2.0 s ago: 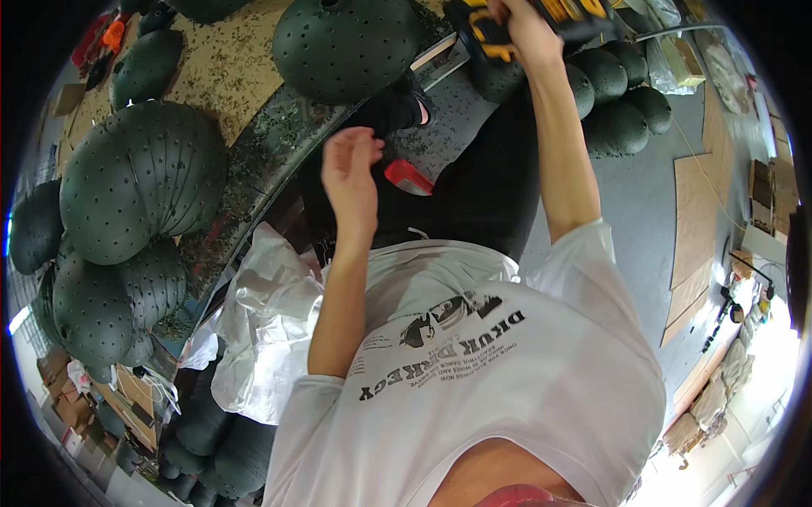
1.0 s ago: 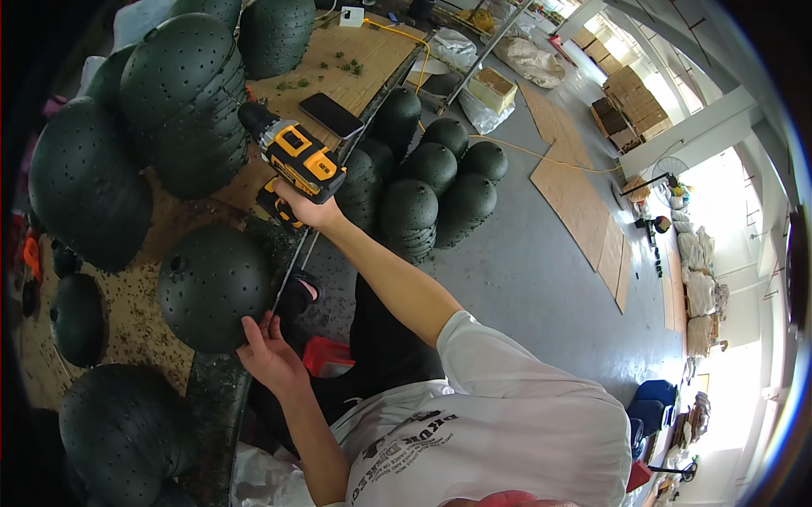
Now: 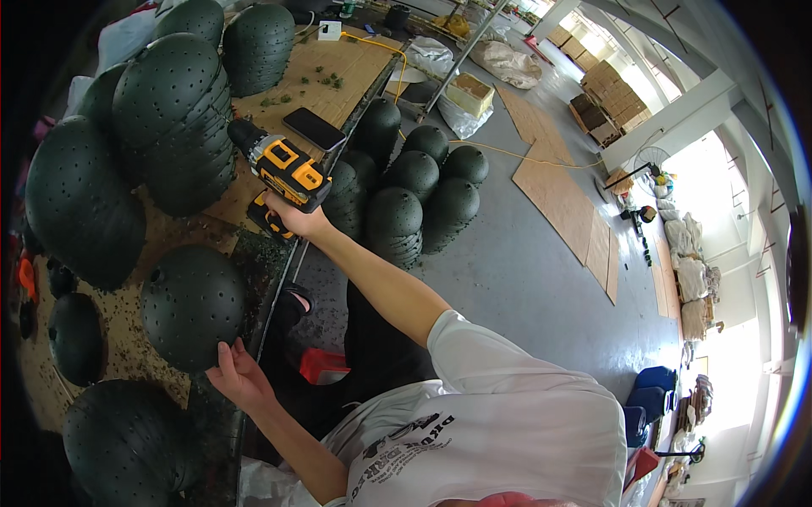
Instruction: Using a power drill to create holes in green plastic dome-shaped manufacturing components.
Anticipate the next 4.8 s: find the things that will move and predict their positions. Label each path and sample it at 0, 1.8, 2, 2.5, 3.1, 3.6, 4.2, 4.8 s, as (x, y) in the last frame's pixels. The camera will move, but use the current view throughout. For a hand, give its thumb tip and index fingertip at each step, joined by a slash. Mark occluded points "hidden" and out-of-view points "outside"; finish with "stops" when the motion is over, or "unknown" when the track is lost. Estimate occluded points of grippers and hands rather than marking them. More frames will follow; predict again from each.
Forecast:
yellow and black cordless drill: (284, 176) (307, 161) (302, 164) (307, 165) (314, 161) (305, 174) (310, 176) (334, 186)
green perforated plastic dome: (193, 308) (186, 309) (185, 316) (189, 317) (192, 316) (186, 326) (219, 333) (231, 337)
left hand: (218, 342)/(211, 330) (211, 350)/(194, 347) (209, 352)/(193, 346) (211, 351)/(193, 346) (212, 351)/(197, 351) (215, 351)/(195, 349) (192, 405)/(199, 387) (204, 372)/(186, 363)
right hand: (265, 200)/(264, 181) (277, 184)/(277, 186) (277, 181)/(268, 165) (281, 178)/(274, 175) (286, 176)/(280, 186) (273, 182)/(277, 189) (270, 178)/(267, 171) (316, 182)/(311, 187)

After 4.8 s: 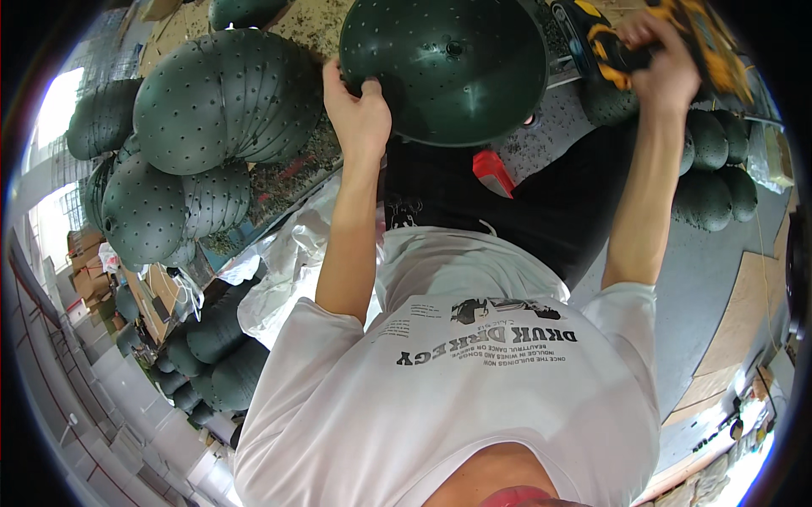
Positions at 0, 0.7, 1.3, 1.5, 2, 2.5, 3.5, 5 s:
yellow and black cordless drill: (679, 51) (532, 191) (534, 195) (538, 194) (541, 194) (537, 192) (516, 183) (627, 25)
green perforated plastic dome: (443, 63) (480, 81) (485, 90) (482, 86) (491, 90) (490, 90) (508, 97) (457, 102)
left hand: (381, 72)/(367, 53) (384, 72)/(371, 63) (389, 80)/(377, 73) (384, 79)/(373, 71) (398, 78)/(382, 72) (394, 80)/(381, 72) (406, 90)/(393, 82) (380, 117)/(369, 95)
right hand: (664, 27)/(654, 25) (485, 217)/(482, 214) (487, 221)/(486, 224) (496, 222)/(498, 235) (498, 218)/(495, 226) (492, 218)/(481, 188) (466, 205)/(466, 193) outside

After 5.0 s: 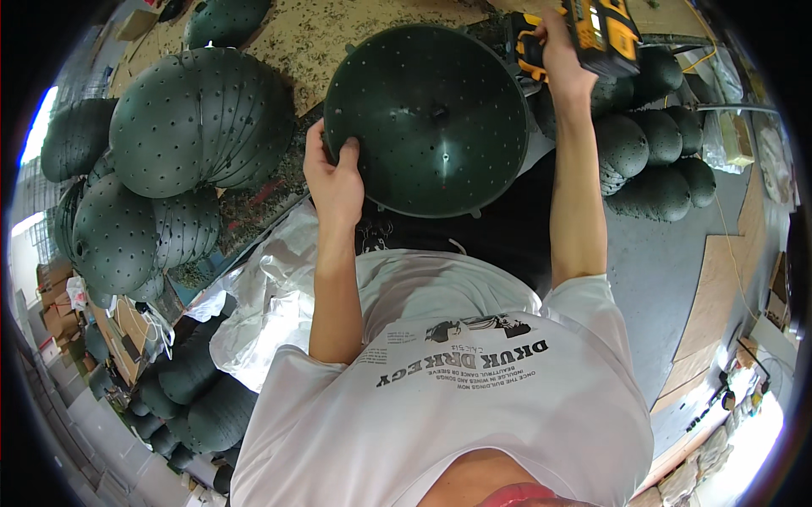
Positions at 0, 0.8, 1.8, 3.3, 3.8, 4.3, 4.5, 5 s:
yellow and black cordless drill: (586, 38) (561, 25) stops
green perforated plastic dome: (426, 120) (471, 151) (486, 210) (465, 210) stops
left hand: (353, 137)/(342, 115) (387, 132)/(388, 122) (449, 159)/(445, 160) (431, 155)/(430, 159) (432, 156)/(424, 149) (435, 156)/(428, 152) (433, 158)/(427, 152) (434, 163)/(431, 152)
right hand: (555, 14)/(557, 15) (583, 54)/(591, 34) (504, 171)/(497, 155) (494, 185)/(489, 175) (503, 178)/(488, 173) (497, 182)/(487, 174) (500, 178)/(486, 174) (500, 187)/(492, 177)

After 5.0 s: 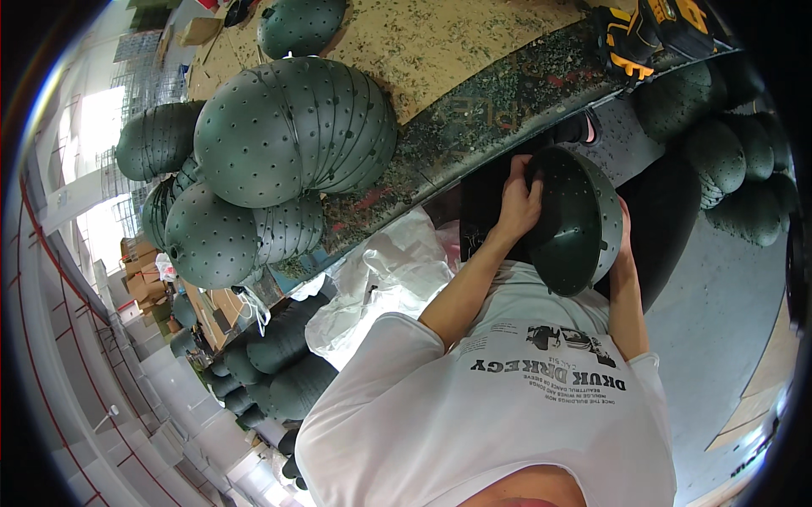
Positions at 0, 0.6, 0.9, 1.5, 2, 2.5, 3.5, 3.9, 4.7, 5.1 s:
yellow and black cordless drill: (660, 32) (660, 32) (660, 32) (660, 32) (660, 32) (660, 32) (660, 32) (677, 28) (667, 325) (624, 279)
green perforated plastic dome: (572, 219) (570, 222) (567, 222) (566, 222) (566, 223) (566, 224) (577, 228) (580, 229) (591, 228) (592, 192)
right hand: (604, 199)/(595, 187) (607, 188)/(595, 180) (603, 186)/(590, 183) (599, 186)/(589, 191) (600, 187)/(589, 191) (599, 187)/(588, 192) (652, 100)/(671, 78) outside (627, 334)/(637, 291) (588, 296)/(588, 271)

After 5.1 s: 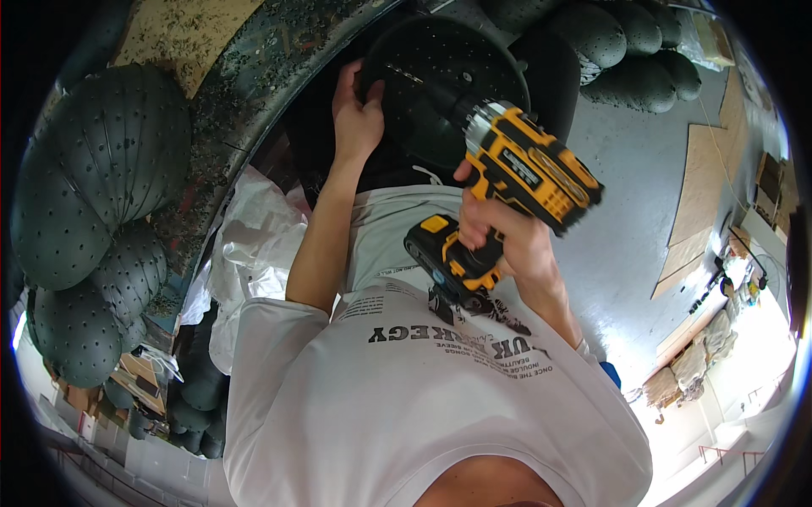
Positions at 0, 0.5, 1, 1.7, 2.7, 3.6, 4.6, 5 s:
yellow and black cordless drill: (514, 175) (485, 162) (481, 160) (472, 161) (472, 154) (482, 158) (501, 161) (498, 162)
green perforated plastic dome: (444, 89) (439, 89) (441, 90) (439, 89) (450, 90) (460, 86) (455, 98) (455, 99)
left hand: (382, 83)/(371, 60) (382, 85)/(368, 57) (383, 86)/(369, 57) (381, 85)/(370, 56) (389, 92)/(376, 60) (390, 76)/(384, 67) (394, 83)/(396, 67) (394, 86)/(395, 68)
right hand: (474, 207)/(464, 178) (448, 192)/(439, 167) (444, 189)/(436, 166) (434, 190)/(429, 171) (442, 184)/(436, 165) (446, 185)/(439, 165) (470, 192)/(457, 169) (467, 195)/(456, 171)

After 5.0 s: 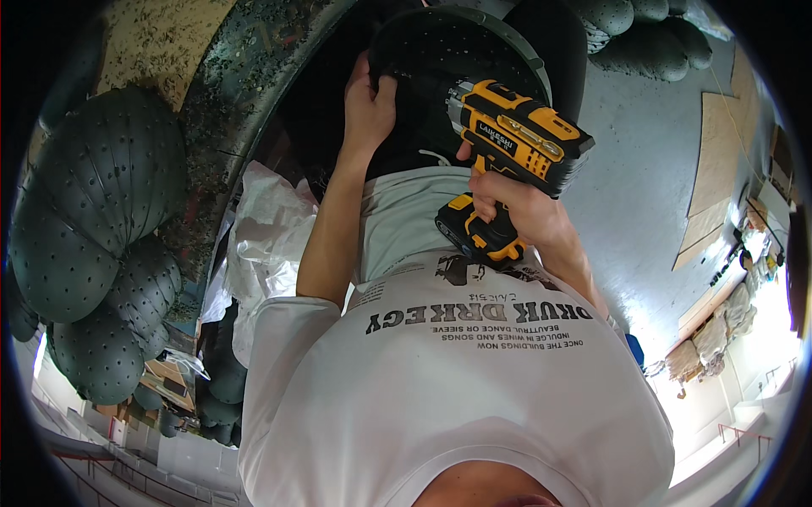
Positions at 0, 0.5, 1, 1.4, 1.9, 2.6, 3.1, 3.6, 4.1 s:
yellow and black cordless drill: (510, 143) (507, 139) (483, 123) (601, 169) hidden outside hidden hidden hidden
green perforated plastic dome: (459, 76) (460, 80) (468, 84) (461, 71) (461, 72) (463, 90) (457, 138) stops
left hand: (392, 69)/(391, 49) (392, 70)/(391, 46) (400, 71)/(396, 42) (389, 69)/(378, 51) (387, 63)/(379, 55) (394, 61)/(386, 60) (403, 86)/(390, 70) (396, 93)/(390, 82) (391, 89)/(377, 80)
right hand: (479, 180)/(465, 156) (475, 175)/(464, 154) (455, 159)/(448, 142) (561, 201)/(554, 144) unknown

